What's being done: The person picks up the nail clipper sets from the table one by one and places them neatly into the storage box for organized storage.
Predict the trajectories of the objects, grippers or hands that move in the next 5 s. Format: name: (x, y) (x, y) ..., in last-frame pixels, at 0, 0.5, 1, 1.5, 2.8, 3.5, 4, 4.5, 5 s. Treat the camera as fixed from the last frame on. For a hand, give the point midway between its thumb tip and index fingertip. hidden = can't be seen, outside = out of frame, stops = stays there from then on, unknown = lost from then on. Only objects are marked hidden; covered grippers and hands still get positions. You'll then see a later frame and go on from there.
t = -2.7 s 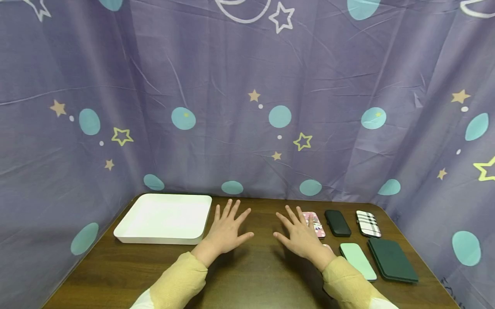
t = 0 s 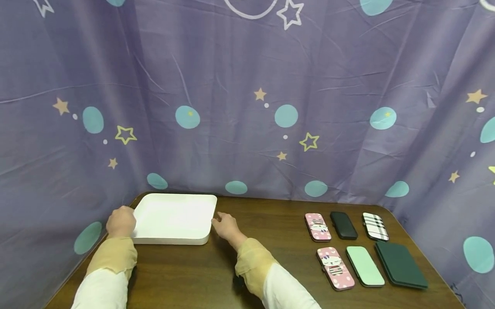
white rectangular storage tray: (172, 218) (172, 218) (173, 218) (176, 220) (190, 225) (201, 227) (211, 230) (219, 233) (227, 234)
left hand: (125, 215) (124, 214) (126, 215) (127, 221) (139, 224) (149, 228) (157, 231) (164, 232) (172, 233)
right hand: (210, 215) (206, 218) (207, 218) (210, 220) (223, 227) (235, 230) (244, 233) (252, 236) (262, 238)

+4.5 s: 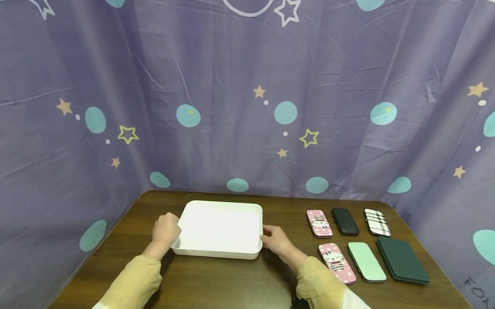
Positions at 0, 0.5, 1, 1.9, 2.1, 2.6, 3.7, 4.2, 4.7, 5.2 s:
white rectangular storage tray: (220, 229) (227, 230) (236, 233) (248, 236) (251, 237) (258, 240) (267, 247) stops
left hand: (167, 229) (174, 230) (182, 231) (197, 235) (201, 236) (207, 239) (215, 246) (218, 231) (226, 218) (225, 218)
right hand: (253, 233) (263, 234) (272, 237) (285, 239) (288, 239) (296, 243) (307, 249) stops

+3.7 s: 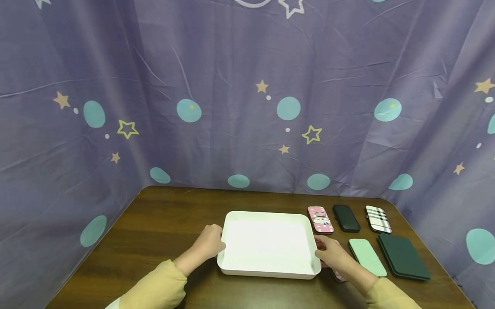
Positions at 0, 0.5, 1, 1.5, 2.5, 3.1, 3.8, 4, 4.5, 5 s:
pink cartoon nail clipper case: (337, 259) (337, 259) (337, 259) (337, 259) (337, 259) (338, 260) (337, 258) (336, 258) (337, 257) (335, 248)
left hand: (216, 242) (219, 228) (227, 214) stops
right hand: (308, 246) (309, 247) (309, 246) (309, 246) (332, 245) (329, 255) (330, 252) (330, 250) (332, 250) (329, 240)

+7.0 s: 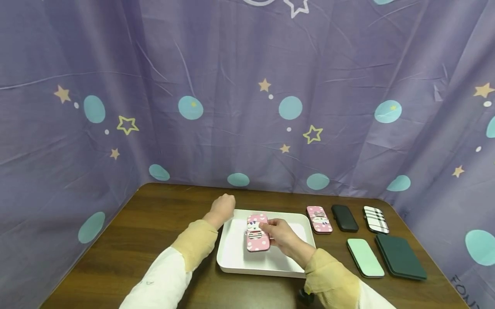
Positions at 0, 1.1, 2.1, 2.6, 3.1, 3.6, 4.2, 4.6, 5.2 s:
pink cartoon nail clipper case: (258, 233) (239, 240) stops
right hand: (255, 226) (238, 234) (235, 232) (230, 238) (231, 240) (236, 238) (255, 234) (279, 235) (312, 239)

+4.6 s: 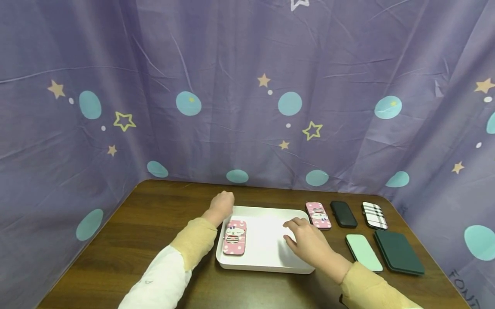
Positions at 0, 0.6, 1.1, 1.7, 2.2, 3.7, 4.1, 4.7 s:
mint green nail clipper case: (364, 253) (364, 253) (364, 253) (364, 253) (364, 253) (363, 251) (359, 247) (355, 242)
right hand: (278, 232) (312, 236) (338, 237) (353, 240) (357, 248) (358, 242) unknown

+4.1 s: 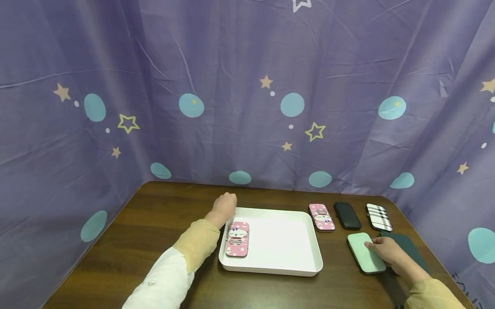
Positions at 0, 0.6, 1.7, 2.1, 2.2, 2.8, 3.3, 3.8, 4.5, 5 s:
mint green nail clipper case: (364, 249) (359, 244) (330, 220) (319, 216) (316, 216) (292, 215) (277, 222) (268, 231) (262, 236) (260, 238)

